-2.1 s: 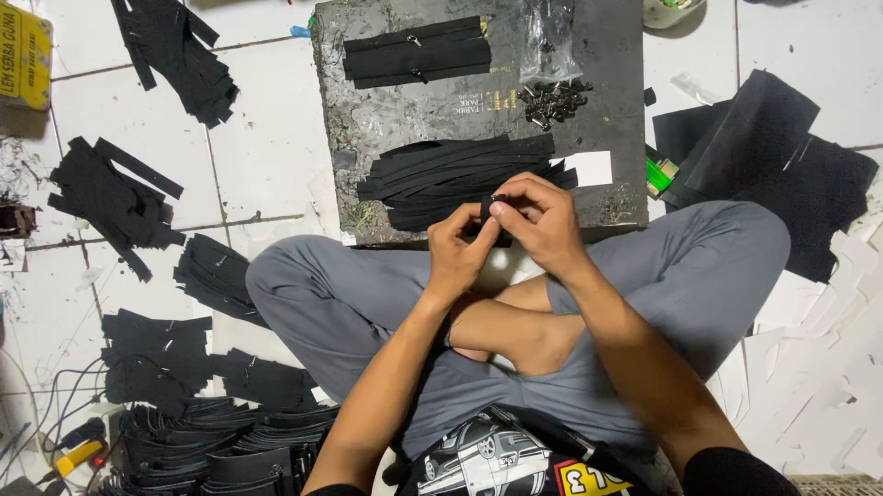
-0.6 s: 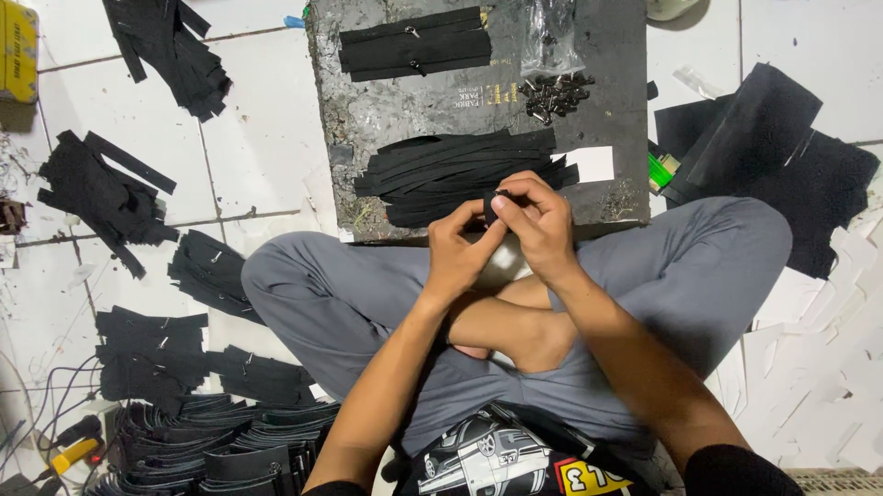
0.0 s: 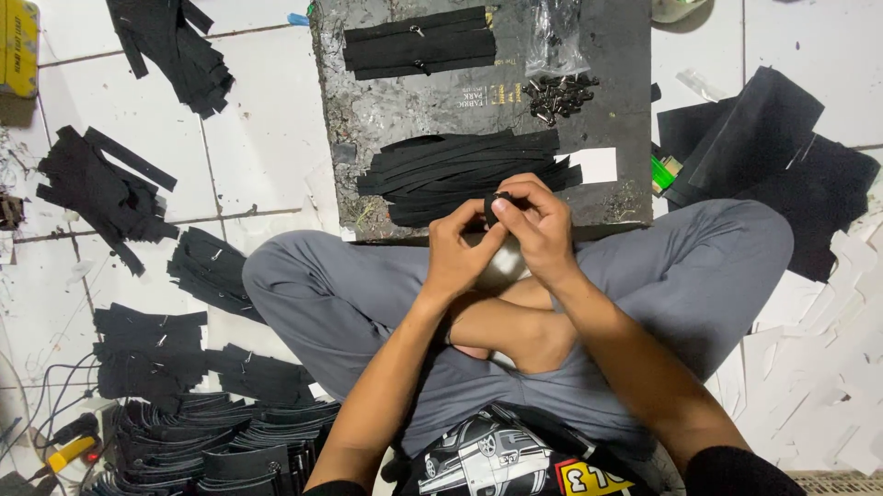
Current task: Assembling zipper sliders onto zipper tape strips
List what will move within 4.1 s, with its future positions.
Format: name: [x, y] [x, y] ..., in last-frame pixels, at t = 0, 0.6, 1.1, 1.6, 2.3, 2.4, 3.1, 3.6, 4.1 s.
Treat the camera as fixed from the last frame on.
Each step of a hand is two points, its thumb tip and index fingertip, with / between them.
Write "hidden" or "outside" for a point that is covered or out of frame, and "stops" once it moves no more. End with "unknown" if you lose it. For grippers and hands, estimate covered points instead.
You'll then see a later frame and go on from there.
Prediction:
left hand: [501, 224]/[500, 216] [475, 205]/[480, 203] [477, 200]/[484, 202] [478, 207]/[483, 207] [485, 206]/[487, 202] [483, 205]/[485, 205] [478, 205]/[481, 203] [485, 208]/[486, 207] [479, 210]/[484, 212]
right hand: [496, 203]/[495, 202] [488, 209]/[487, 207] [494, 209]/[490, 188] [494, 204]/[489, 202] [492, 212]/[493, 184] [493, 212]/[495, 182] [494, 209]/[499, 180] [498, 225]/[494, 180] [493, 221]/[492, 172]

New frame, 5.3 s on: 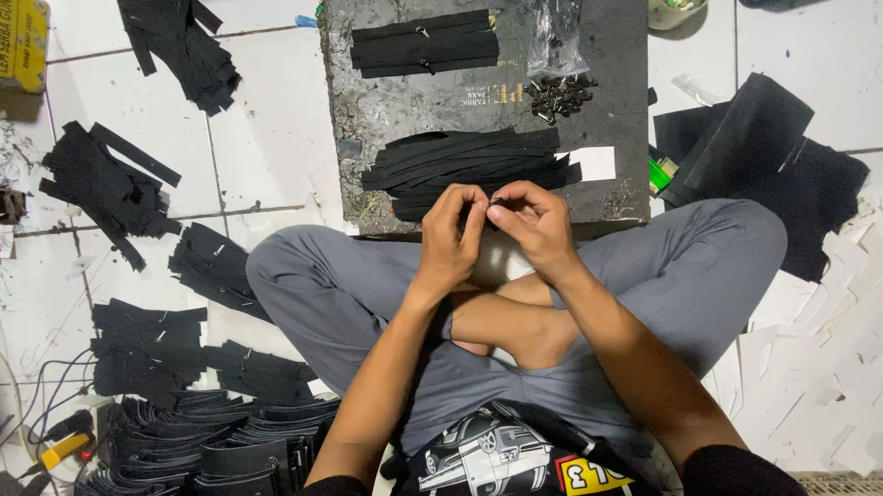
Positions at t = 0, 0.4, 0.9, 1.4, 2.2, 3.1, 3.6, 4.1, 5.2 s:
black zipper tape strip: [493, 212] [494, 212] [492, 248] [503, 264] [510, 269] [508, 271] [504, 268] [501, 264] [502, 272]
metal zipper slider: [493, 201] [493, 201] [495, 236] [510, 258] [516, 265] [515, 266] [512, 262] [507, 258] [510, 267]
left hand: [484, 200]/[487, 206] [483, 202]/[488, 204] [485, 237]/[485, 233] [506, 272]/[503, 268] [516, 276]/[514, 270] [515, 278]/[517, 276] [513, 277]/[513, 273] [507, 275]/[506, 268] [511, 282]/[513, 278]
right hand: [492, 213]/[496, 200] [493, 213]/[494, 204] [501, 246]/[500, 236] [508, 269]/[507, 253] [509, 278]/[507, 260] [511, 273]/[510, 267] [516, 270]/[508, 266] [510, 270]/[505, 259] [506, 273]/[506, 272]

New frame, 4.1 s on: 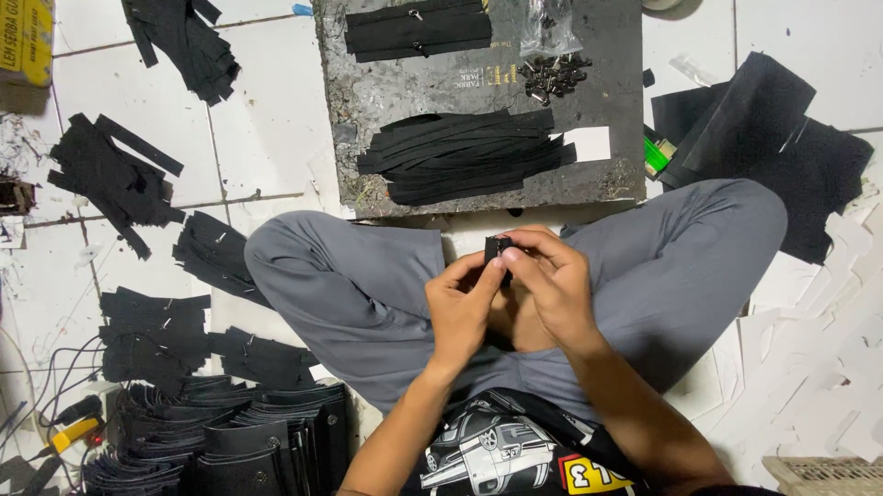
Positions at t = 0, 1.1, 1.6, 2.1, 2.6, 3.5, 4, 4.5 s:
black zipper tape strip: [495, 251] [496, 258] [493, 257] [491, 257] [490, 255] [490, 241] [491, 239] [500, 231]
metal zipper slider: [501, 244] [504, 253] [500, 250] [498, 250] [493, 248] [494, 235] [494, 234] [484, 226]
left hand: [501, 261]/[501, 254] [505, 268]/[507, 265] [499, 266]/[505, 266] [500, 266]/[505, 266] [497, 262]/[500, 264] [495, 248]/[499, 249] [502, 250]/[506, 249] [487, 225]/[487, 228]
right hand: [504, 256]/[499, 246] [498, 259]/[499, 258] [497, 257]/[496, 256] [495, 256]/[494, 255] [489, 261]/[488, 243] [490, 244]/[492, 240] stops

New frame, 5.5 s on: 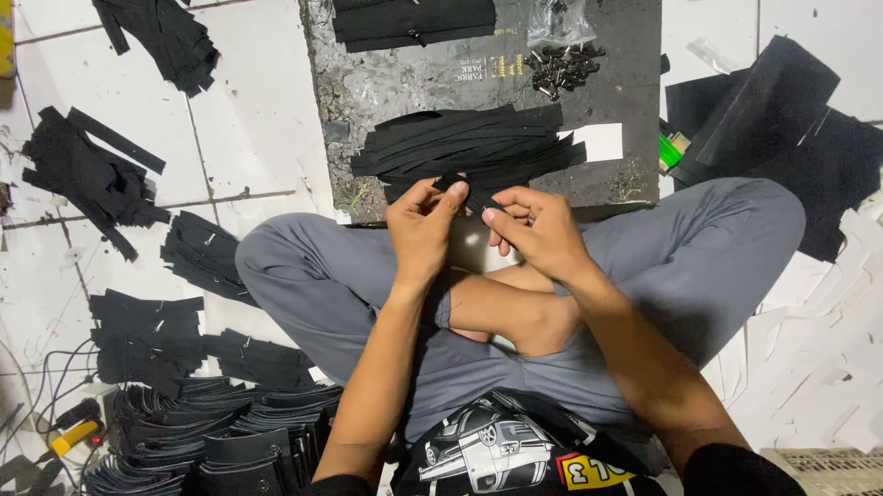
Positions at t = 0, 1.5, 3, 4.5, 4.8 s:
black zipper tape strip: [472, 197] [467, 168] [407, 19] stops
metal zipper slider: [469, 211] [466, 170] [406, 18] stops
left hand: [464, 186]/[458, 184] [403, 165]/[399, 154] [376, 124]/[388, 114] [485, 209]/[487, 209] [488, 213]/[490, 217]
right hand: [494, 218]/[487, 211] [527, 167]/[534, 155] [463, 139]/[459, 131] [502, 217]/[503, 200] [503, 218]/[501, 207]

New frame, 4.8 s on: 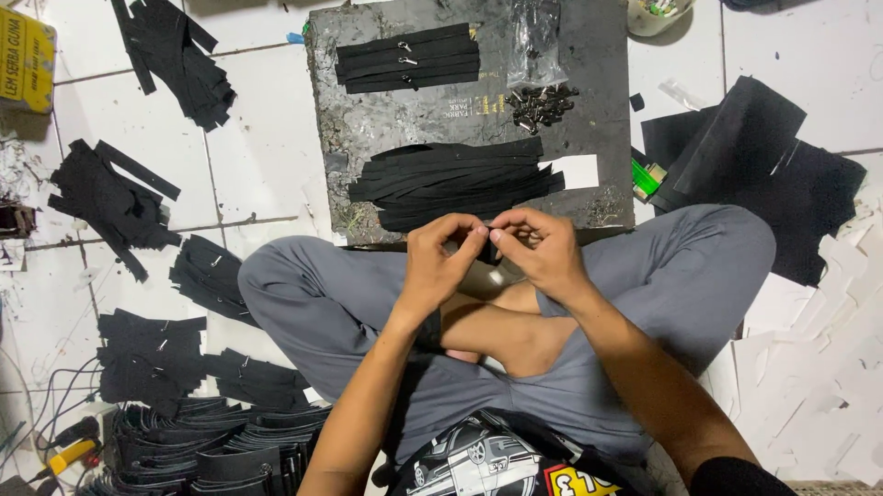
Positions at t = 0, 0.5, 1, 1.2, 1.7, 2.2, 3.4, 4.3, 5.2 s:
black zipper tape strip: [487, 244] [485, 236] [484, 226] [474, 230] [473, 232] [482, 234] [476, 233] [469, 238] [481, 239]
metal zipper slider: hidden hidden hidden [514, 105] [516, 203] [494, 225] stops
right hand: [496, 237]/[494, 227] [500, 226]/[499, 221] [529, 137]/[530, 124] [518, 127]/[514, 113] [515, 211]/[527, 200] [504, 219]/[516, 213] [500, 221]/[499, 213] [498, 233]/[498, 222] [498, 226]/[493, 219]

